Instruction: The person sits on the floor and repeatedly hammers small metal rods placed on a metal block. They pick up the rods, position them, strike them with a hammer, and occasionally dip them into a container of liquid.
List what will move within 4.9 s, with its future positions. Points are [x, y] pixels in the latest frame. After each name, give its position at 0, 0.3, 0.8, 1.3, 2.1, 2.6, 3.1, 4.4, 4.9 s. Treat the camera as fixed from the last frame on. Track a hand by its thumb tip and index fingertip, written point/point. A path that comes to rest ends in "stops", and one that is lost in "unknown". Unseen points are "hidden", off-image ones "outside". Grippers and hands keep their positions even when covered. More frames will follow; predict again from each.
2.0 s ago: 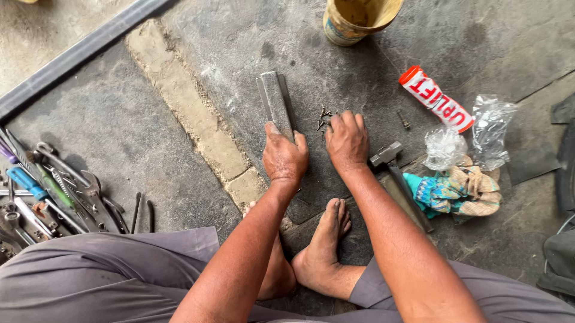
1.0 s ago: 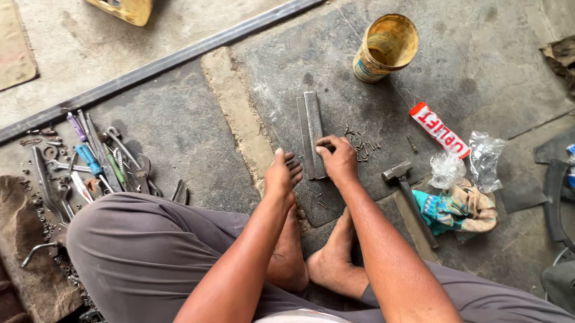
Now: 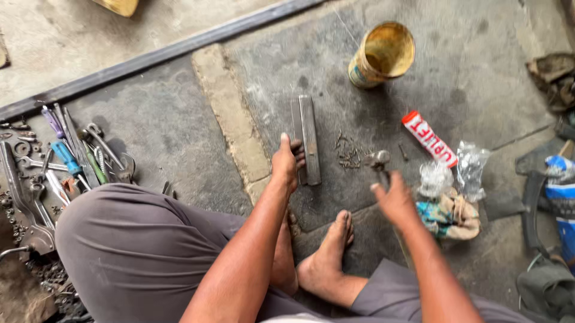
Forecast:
steel hammer: [385, 177] [328, 171] [323, 166] [330, 168] [393, 206] [391, 195] stops
small metal rod: [310, 151] [308, 152] hidden hidden [309, 158] [312, 155] [311, 155] [320, 148] [322, 149]
left hand: [284, 137]/[303, 143] [285, 136]/[303, 143] [289, 137]/[305, 142] [298, 143]/[307, 145] [311, 156]/[306, 146] [301, 146]/[307, 147] [298, 147]/[306, 146] [319, 145]/[319, 147] [321, 147]/[320, 149]
right hand: [377, 185]/[389, 176] [322, 175]/[332, 163] [321, 172]/[332, 166] [326, 174]/[336, 164] [387, 187]/[387, 195] [325, 161]/[323, 153] [316, 154]/[314, 148] [323, 145]/[322, 146] [329, 142]/[325, 146]

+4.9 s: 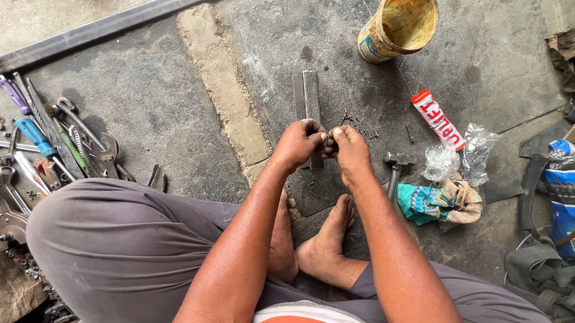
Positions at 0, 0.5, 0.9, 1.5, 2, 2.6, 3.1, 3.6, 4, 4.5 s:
left hand: [326, 135]/[325, 137] [316, 127]/[310, 125] [317, 130]/[322, 124] [325, 132]/[325, 125] [326, 136]/[325, 128] [326, 137]/[322, 132] [325, 136]/[319, 130] [300, 128]/[309, 121] [298, 129]/[298, 134] [292, 124]/[305, 133]
right hand: [335, 130]/[330, 133] [337, 135]/[334, 135] [342, 137]/[338, 135] [336, 143]/[334, 134] [331, 144]/[334, 137] [331, 143]/[333, 139] [331, 144]/[331, 138] [333, 163]/[331, 159] [331, 155]/[332, 150] [311, 137]/[313, 134]

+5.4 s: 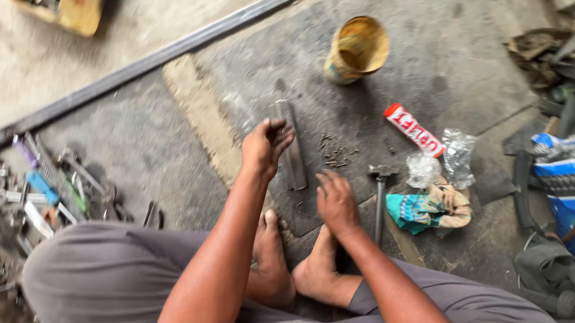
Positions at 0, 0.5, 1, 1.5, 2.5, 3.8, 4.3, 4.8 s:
steel hammer: [380, 201] [380, 201] [380, 201] [380, 201] [380, 201] [358, 200] [371, 223] [363, 203]
yellow stained plastic container: [357, 50] [354, 49] [368, 63] [363, 76] stops
left hand: [264, 122]/[281, 123] [380, 53]/[366, 54] [362, 83]/[363, 87] [314, 134]/[313, 132] [292, 164]/[288, 162] [306, 182]/[299, 184] [320, 190]/[319, 187] [298, 160]/[295, 153]
right hand: [319, 188]/[320, 173] [376, 173]/[379, 164] [355, 159]/[359, 153] [351, 159]/[355, 156] [332, 153]/[333, 150] [343, 197]/[353, 198] [358, 225]/[369, 222] [346, 194]/[351, 197]

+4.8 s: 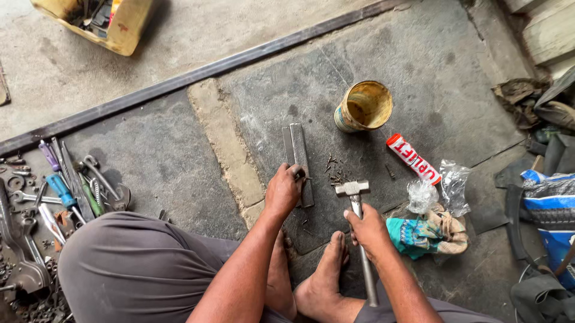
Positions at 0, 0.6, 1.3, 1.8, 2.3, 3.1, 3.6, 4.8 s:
steel hammer: [359, 224] [334, 207] [324, 189] [322, 190] [334, 193] [330, 209] [330, 209] [308, 196]
left hand: [303, 177]/[300, 171] [291, 178]/[290, 167] [287, 163]/[297, 171] [285, 167]/[294, 173] [285, 168]/[293, 172] [292, 169]/[293, 172] [285, 167]/[291, 171] [282, 162]/[295, 175]
right hand: [344, 211]/[349, 215] [327, 212]/[338, 202] [320, 197]/[328, 189] [320, 200]/[332, 189] [323, 205]/[334, 193] [322, 208]/[330, 207] [322, 209]/[329, 207] [310, 212]/[323, 195]

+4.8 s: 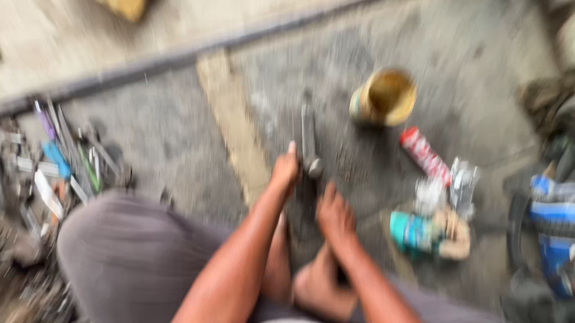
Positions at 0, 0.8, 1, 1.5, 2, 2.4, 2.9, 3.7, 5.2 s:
steel hammer: [319, 184] [321, 183] [329, 191] [380, 225] [383, 218] stops
small metal rod: hidden hidden hidden [311, 165] [312, 169] [302, 171] [301, 169] [299, 165] hidden
left hand: [293, 146]/[305, 160] [294, 149]/[303, 162] [298, 150]/[303, 160] [312, 164]/[306, 162] [311, 165]/[305, 161] [295, 154]/[305, 159] [289, 155]/[293, 158] [288, 147]/[302, 156] [279, 147]/[290, 155]
right hand: [319, 200]/[334, 183] [323, 192]/[331, 179] [323, 195]/[333, 189] [375, 228]/[383, 226] [315, 172]/[321, 174] [324, 174]/[326, 167] [345, 204]/[345, 199] [310, 160]/[310, 156] [304, 154]/[317, 131]

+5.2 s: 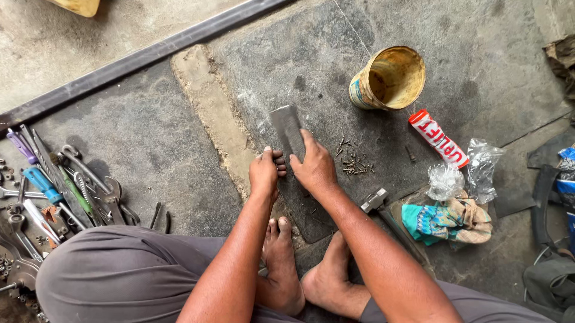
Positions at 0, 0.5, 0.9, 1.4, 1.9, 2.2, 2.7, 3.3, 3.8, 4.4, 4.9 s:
long grey metal block: [295, 146] [294, 154] [294, 154] [304, 156] [305, 160] [301, 157] [301, 157] [301, 157] [301, 157] [313, 152] [301, 152]
small metal rod: hidden hidden [282, 166] [267, 168] [251, 175] [244, 199] [243, 189] [242, 179] [241, 173] [252, 179] [255, 182]
left hand: [267, 149]/[281, 156] [264, 147]/[279, 153] [265, 147]/[283, 154] [250, 149]/[269, 153] [234, 158]/[253, 160] [225, 184]/[246, 187] [241, 169]/[253, 173] [228, 165]/[244, 169] [223, 162]/[242, 161] [243, 164]/[257, 167] [251, 168]/[263, 173]
right hand: [293, 158]/[306, 130] [312, 135]/[317, 135] [282, 153]/[294, 148] [297, 152]/[314, 147] [293, 163]/[300, 156] [290, 159]/[296, 151] [242, 193]/[243, 183] [223, 69]/[219, 58] [234, 116]/[235, 110] [303, 178]/[302, 174] [281, 183]/[283, 175]

